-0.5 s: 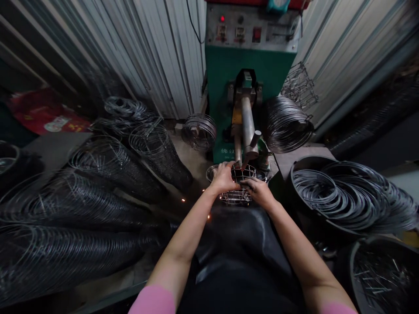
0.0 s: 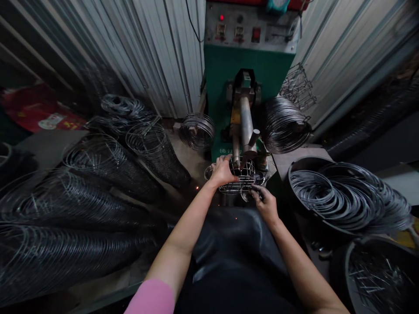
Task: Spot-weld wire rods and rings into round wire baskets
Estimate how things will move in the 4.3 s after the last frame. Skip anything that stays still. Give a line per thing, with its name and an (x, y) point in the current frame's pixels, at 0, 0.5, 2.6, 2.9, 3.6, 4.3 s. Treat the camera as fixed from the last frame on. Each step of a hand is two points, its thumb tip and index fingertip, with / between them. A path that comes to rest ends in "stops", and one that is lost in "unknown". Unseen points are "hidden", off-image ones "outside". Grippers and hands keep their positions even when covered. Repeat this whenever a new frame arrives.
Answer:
round wire basket: (238, 177) (238, 174) hidden (154, 245) (140, 240) hidden
round wire grid basket frame: hidden hidden hidden (228, 190) (222, 193) (224, 234)
right hand: (252, 191)/(249, 186) (255, 217)/(250, 214) (251, 183)/(252, 183) (237, 183)/(239, 182) (229, 195)/(232, 193) unknown

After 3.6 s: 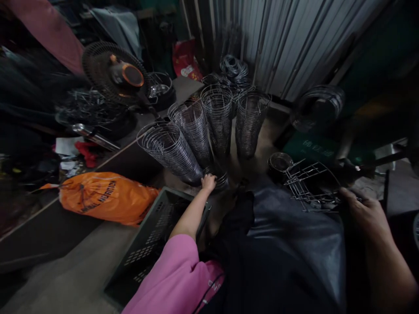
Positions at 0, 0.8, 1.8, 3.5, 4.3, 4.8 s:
round wire grid basket frame: (313, 185) (298, 221) (301, 229) (298, 225) stops
steel wire ring: hidden hidden hidden hidden (402, 278) outside
steel wire ring: hidden hidden hidden hidden (308, 119) (291, 148)
left hand: (216, 182)/(217, 178) (287, 193)/(288, 187) (308, 217)/(298, 204) (301, 181)/(297, 172) (304, 143)/(306, 143) unknown

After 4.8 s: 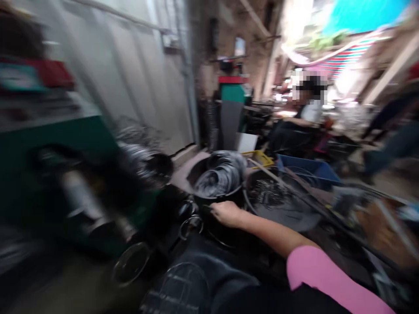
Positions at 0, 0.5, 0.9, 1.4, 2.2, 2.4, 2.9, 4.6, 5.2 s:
round wire grid basket frame: (180, 290) (180, 290) (180, 295) (181, 292) (181, 294) (182, 293) (182, 296) (174, 305) (178, 294)
steel wire ring: (221, 227) (166, 300) (183, 298) (182, 296) (182, 297) (183, 297) (183, 301) (175, 310) (180, 299)
steel wire ring: outside outside outside outside outside outside hidden (147, 283) (176, 294)
right hand: (216, 213)/(215, 213) (177, 244)/(169, 246) (187, 257)/(184, 257) (190, 256)/(187, 253) (197, 265)/(188, 256) (198, 265)/(189, 257) (193, 261)/(187, 256) (177, 263)/(175, 263) (191, 259)/(181, 254)

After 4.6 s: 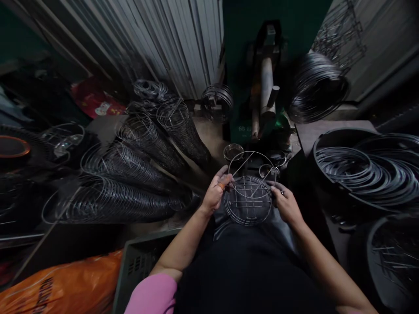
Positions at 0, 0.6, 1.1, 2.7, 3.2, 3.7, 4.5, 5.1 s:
steel wire ring: (251, 175) (250, 197) (249, 198) hidden (251, 201) (250, 200) stops
left hand: (230, 176)/(229, 169) (232, 191)/(231, 182) (232, 196)/(232, 185) unknown

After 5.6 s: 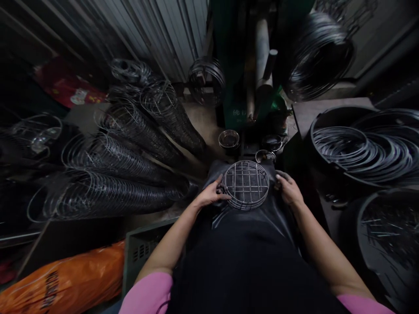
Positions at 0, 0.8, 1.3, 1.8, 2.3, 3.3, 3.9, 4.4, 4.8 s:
left hand: (230, 198)/(225, 175) (255, 164)/(247, 167) (247, 170)/(246, 166) (254, 176)/(248, 174) (239, 154)/(235, 163) (230, 181)/(229, 186) (228, 180)/(230, 174) (229, 195)/(229, 177) (229, 189)/(224, 169)
right hand: (276, 174)/(274, 170) (283, 170)/(284, 168) (283, 176)/(283, 174) (282, 177)/(283, 176) (273, 180)/(273, 184) unknown

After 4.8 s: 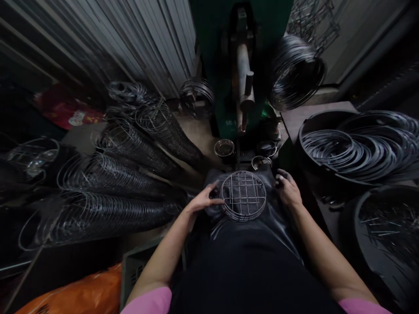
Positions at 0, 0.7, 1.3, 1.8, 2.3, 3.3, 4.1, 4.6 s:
round wire grid basket frame: (243, 195) (243, 195) (240, 203) (248, 164) (246, 165) (244, 152) (242, 155) (238, 147)
steel wire ring: (243, 198) (243, 198) (240, 206) (248, 166) (246, 167) (244, 154) (242, 157) (238, 149)
steel wire ring: (243, 194) (244, 194) (240, 200) (248, 159) (246, 160) (244, 147) (243, 149) (239, 141)
left hand: (224, 199)/(219, 179) (243, 179)/(247, 176) (233, 196)/(238, 173) (239, 177)/(244, 155) (239, 177)/(243, 155) (239, 162)/(240, 142) (237, 162)/(240, 143) (236, 154)/(238, 133)
right hand: (276, 177)/(274, 172) (277, 177)/(277, 174) (278, 181)/(277, 179) (262, 177)/(265, 170) (253, 168)/(247, 166) (248, 159)/(243, 159) (245, 159)/(240, 159) (244, 149)/(241, 150)

